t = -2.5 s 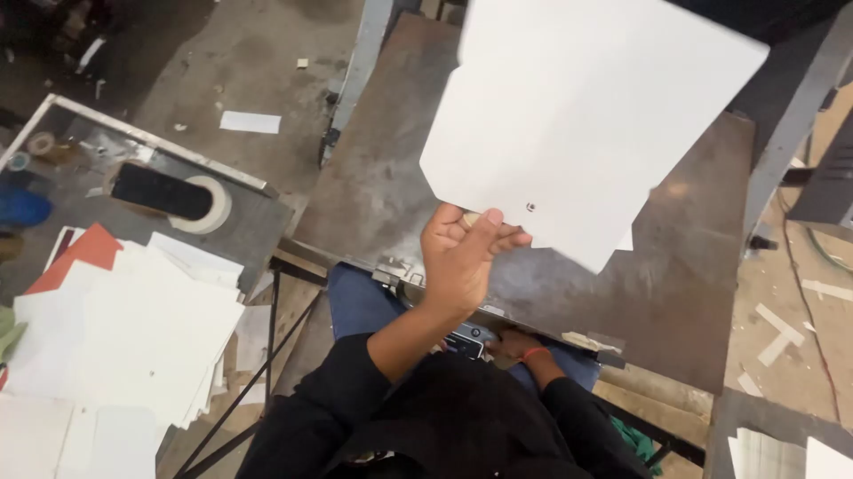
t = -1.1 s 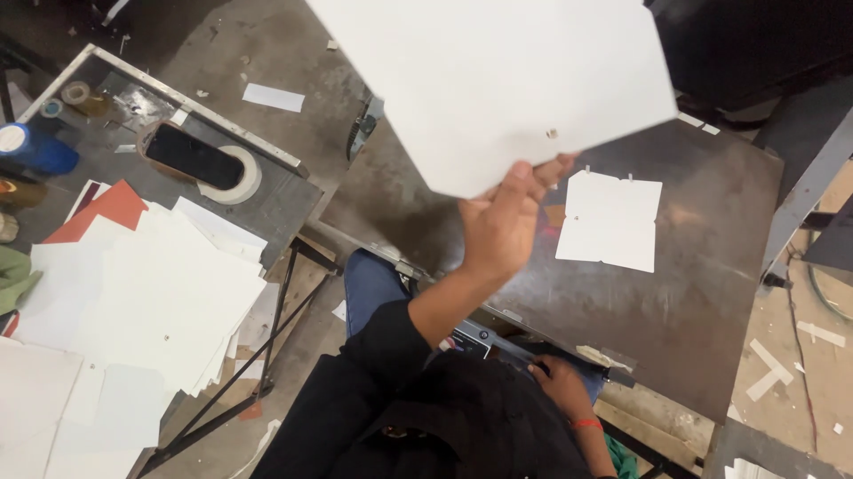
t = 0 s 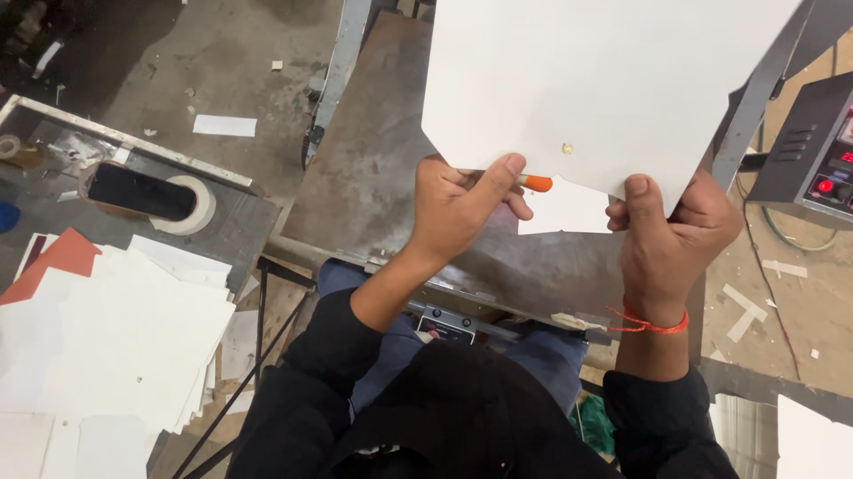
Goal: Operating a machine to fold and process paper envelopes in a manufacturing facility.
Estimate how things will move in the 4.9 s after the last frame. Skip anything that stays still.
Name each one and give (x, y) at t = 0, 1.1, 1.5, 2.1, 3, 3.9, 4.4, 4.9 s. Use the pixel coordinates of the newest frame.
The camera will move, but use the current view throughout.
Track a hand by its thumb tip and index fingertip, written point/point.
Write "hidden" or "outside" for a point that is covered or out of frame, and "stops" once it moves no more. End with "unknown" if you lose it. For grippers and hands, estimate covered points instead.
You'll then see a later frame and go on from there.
white envelope blank with small emblem: (600, 60) (491, 38) (423, 65) (293, 27) (94, 338) (112, 323) (112, 323) hidden
thick bundle of white envelope blanks: (816, 442) (816, 442) (816, 442) (816, 442) (816, 442) (816, 442) (806, 461) (802, 435)
left hand: (516, 163)/(526, 180) (495, 172)/(515, 165) (465, 188)/(486, 179) (384, 160)/(406, 143) (77, 403)/(70, 408) (270, 253)/(260, 244) (538, 296)/(543, 240) (288, 296)/(303, 287)
right hand: (640, 166)/(631, 190) (676, 67)/(658, 84) (624, 55)/(596, 93) outside (510, 265)/(506, 263) (528, 293)/(524, 289) outside (746, 459)/(776, 471)

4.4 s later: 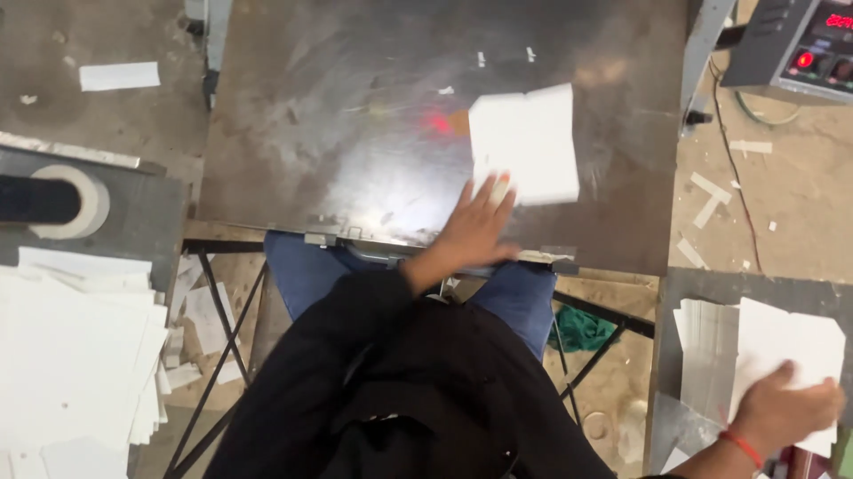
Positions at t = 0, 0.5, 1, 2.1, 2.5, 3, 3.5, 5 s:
white envelope blank: (524, 146) hidden hidden hidden hidden hidden hidden (218, 291)
thick bundle of white envelope blanks: (789, 366) (784, 342) (797, 358) (807, 366) (804, 374) (844, 383) (845, 242) (784, 234)
left hand: (513, 249)/(509, 188) (250, 296)/(263, 284) unknown
right hand: (786, 376)/(817, 377) (731, 364)/(759, 369) (759, 402)/(759, 423) (813, 418)/(803, 429) (813, 421)/(804, 434) outside (731, 250)/(793, 230) (794, 215)/(714, 164)

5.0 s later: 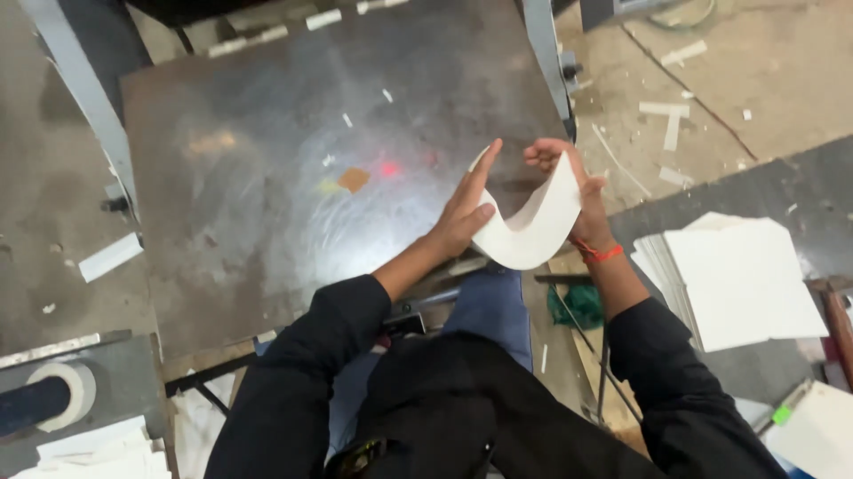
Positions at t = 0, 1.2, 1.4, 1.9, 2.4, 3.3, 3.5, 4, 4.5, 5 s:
thick bundle of white envelope blanks: (526, 233) (516, 177) (515, 179) (500, 141) (514, 178) (502, 169) (516, 184) (509, 224) (499, 237) (491, 241)
left hand: (488, 197)/(497, 147) (473, 197)/(443, 137) (465, 207)/(430, 119) (466, 157)/(452, 127) (472, 193)/(443, 134) (459, 187)/(450, 176) (437, 184)/(461, 189) (467, 243)/(460, 224) (471, 254)/(469, 238) (443, 244)/(457, 239)
right hand: (606, 173)/(537, 146) (540, 201)/(557, 160) (544, 203)/(568, 134) (546, 154)/(531, 138) (543, 197)/(559, 136) (526, 195)/(525, 191) (549, 212)/(534, 208) (577, 244)/(551, 238) (549, 257)/(572, 254) (572, 246)/(578, 243)

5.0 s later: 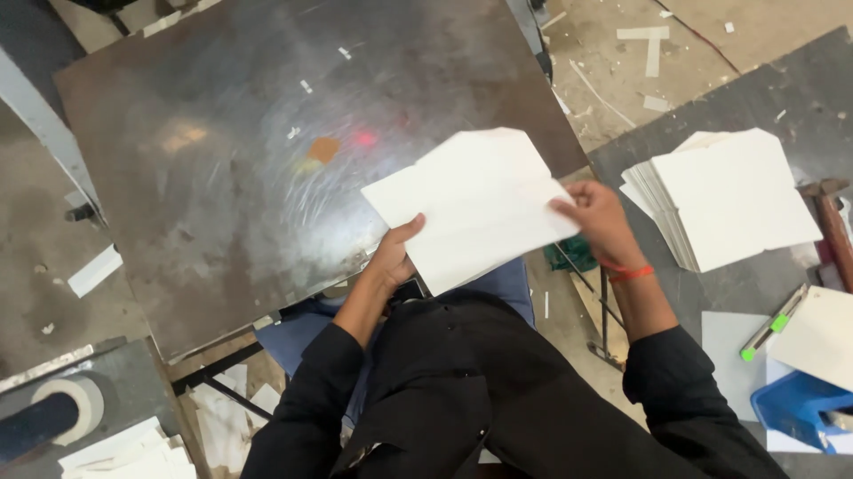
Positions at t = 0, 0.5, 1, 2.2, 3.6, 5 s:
thick bundle of white envelope blanks: (473, 209) (520, 170) (682, 205) (749, 201) (736, 217) (736, 217)
white envelope blank: hidden hidden hidden hidden (740, 186) (333, 114)
left hand: (425, 217)/(439, 211) (480, 206)/(496, 195) (494, 281)/(512, 250) (424, 273)/(425, 273) (404, 300)/(400, 285) (412, 299)/(403, 278)
right hand: (555, 205)/(561, 201) (553, 208)/(546, 191) (720, 247)/(713, 231) (785, 221)/(811, 190) (700, 258)/(719, 219) (371, 145)/(348, 141)

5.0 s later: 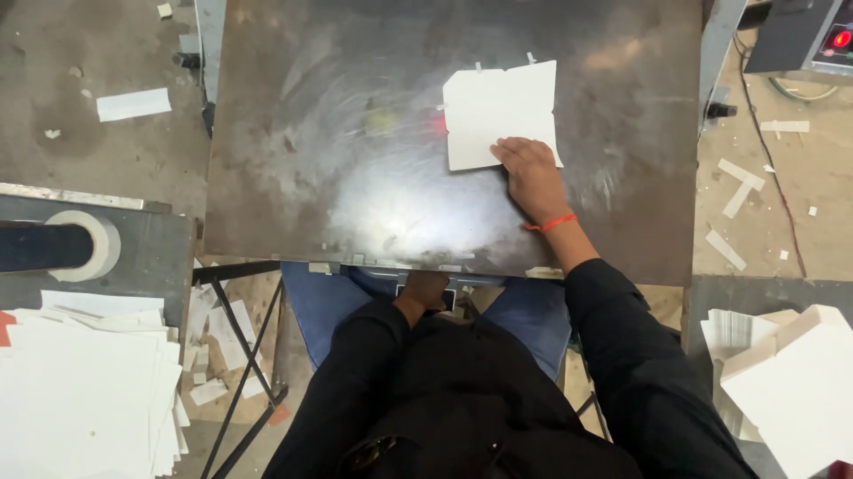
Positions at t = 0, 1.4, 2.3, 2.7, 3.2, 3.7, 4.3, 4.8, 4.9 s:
white envelope blank: (501, 117) (515, 96) hidden hidden outside (467, 192) (36, 433) outside outside
white envelope blank: hidden hidden (816, 437) (814, 421) (833, 433) (525, 162) (496, 127) (499, 128) (510, 111)
left hand: (440, 308)/(441, 284) (423, 300)/(421, 290) (412, 290)/(408, 283) (407, 288)/(403, 282) (443, 307)/(449, 291) (488, 278)/(484, 226) (117, 430)/(113, 414) (264, 327)/(259, 316) (321, 289)/(318, 275)
right hand: (515, 164)/(496, 148) (480, 121)/(490, 102) (716, 426)/(794, 435) (749, 458)/(779, 434) (789, 467)/(790, 450) (539, 212)/(524, 177) (521, 173)/(494, 153) (483, 154)/(486, 132) (482, 131)/(492, 110)

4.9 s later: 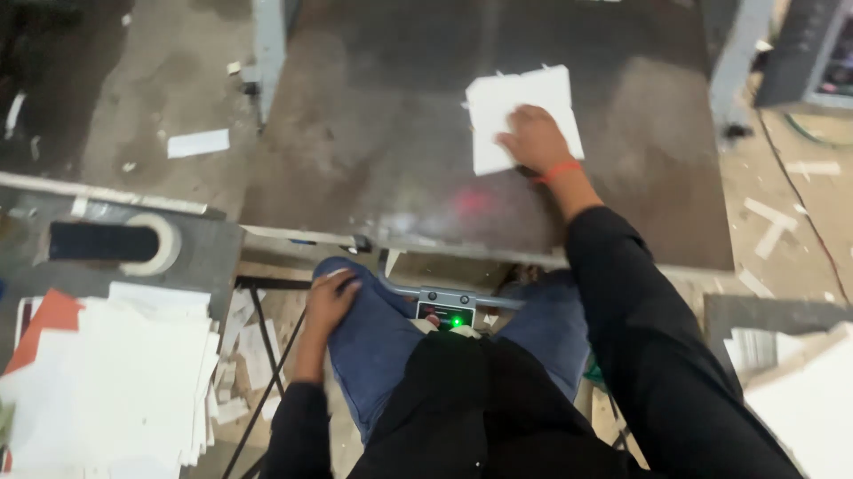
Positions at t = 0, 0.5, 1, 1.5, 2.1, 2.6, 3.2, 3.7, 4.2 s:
thick bundle of white envelope blanks: (806, 406) (806, 406) (846, 416) outside (852, 375) stops
white envelope blank: (522, 120) hidden hidden hidden (523, 98) (536, 136) (205, 303) (132, 383) (132, 383)
white envelope blank: hidden hidden hidden hidden outside (635, 169) (511, 136) (522, 74) hidden
left hand: (353, 286)/(350, 273) (423, 274)/(425, 270) (419, 267)/(419, 269) (421, 268)/(421, 269) (481, 312)/(485, 300) (542, 220)/(538, 180) (205, 374)/(203, 350) (204, 383)/(193, 377) (418, 279)/(420, 270)
right hand: (498, 137)/(507, 119) (664, 354)/(644, 345) (794, 413)/(779, 395) (799, 353)/(776, 340) (803, 384)/(832, 375) (636, 245)/(633, 214) (539, 177)/(515, 164) (524, 99)/(525, 72) (634, 257)/(629, 242)

